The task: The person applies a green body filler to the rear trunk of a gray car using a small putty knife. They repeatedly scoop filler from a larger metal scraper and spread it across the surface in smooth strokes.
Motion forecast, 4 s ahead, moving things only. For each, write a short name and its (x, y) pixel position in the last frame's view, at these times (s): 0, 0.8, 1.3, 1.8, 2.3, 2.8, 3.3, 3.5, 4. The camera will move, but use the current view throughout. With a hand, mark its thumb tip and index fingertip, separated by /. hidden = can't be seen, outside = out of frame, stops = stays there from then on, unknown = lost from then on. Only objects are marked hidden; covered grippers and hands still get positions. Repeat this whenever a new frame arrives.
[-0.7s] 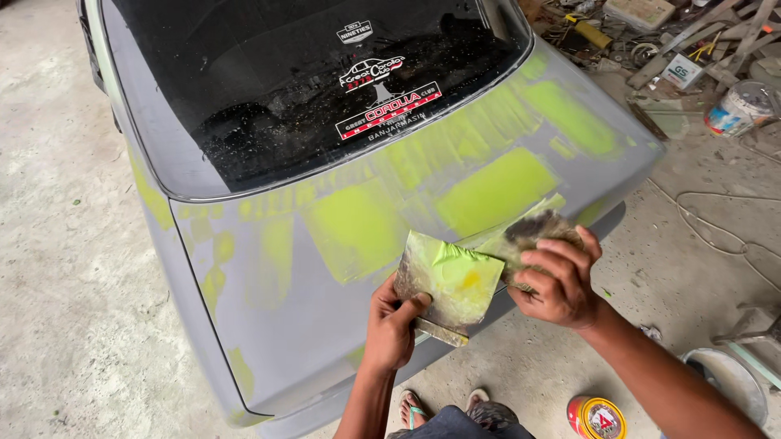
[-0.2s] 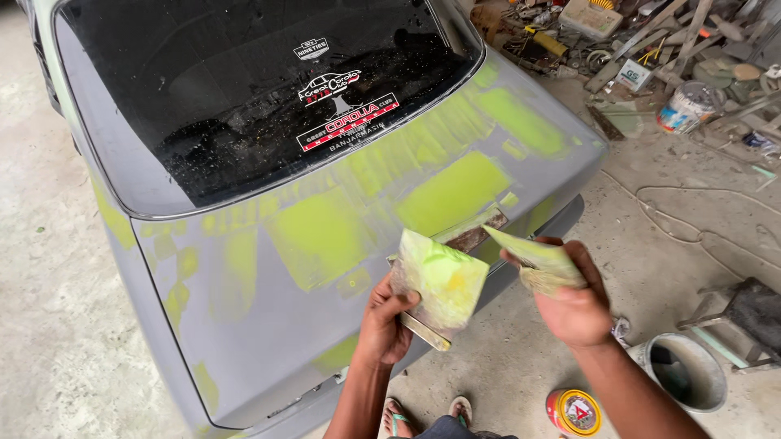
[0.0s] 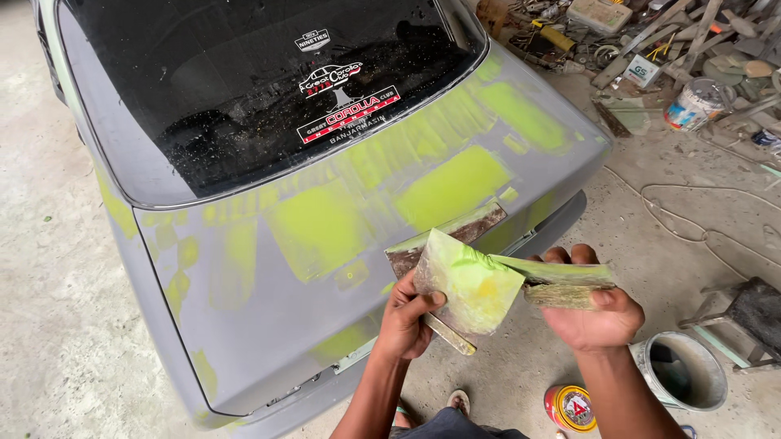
square metal scraper with green filler blob: (465, 288) (479, 275) (489, 299) (514, 308) (462, 351) (307, 350) (253, 330) (230, 334) (237, 335)
small green-stained putty knife: (559, 280) (524, 268) (544, 269) (546, 263) (489, 303) (349, 318) (308, 346) (370, 294) (369, 277)
left hand: (443, 298)/(449, 273) (474, 293)/(466, 257) (474, 313)/(485, 292) (492, 321)/(489, 319) (449, 369)/(448, 365) (294, 370)/(293, 351) (243, 358)/(241, 329) (223, 357)/(219, 339) (229, 351)/(231, 344)
right hand: (599, 296)/(581, 273) (533, 268)/(545, 251) (559, 274)/(561, 268) (575, 274)/(543, 271) (524, 302)/(489, 283) (353, 356)/(340, 320) (317, 371)/(291, 353) (373, 315)/(354, 289) (370, 304)/(350, 277)

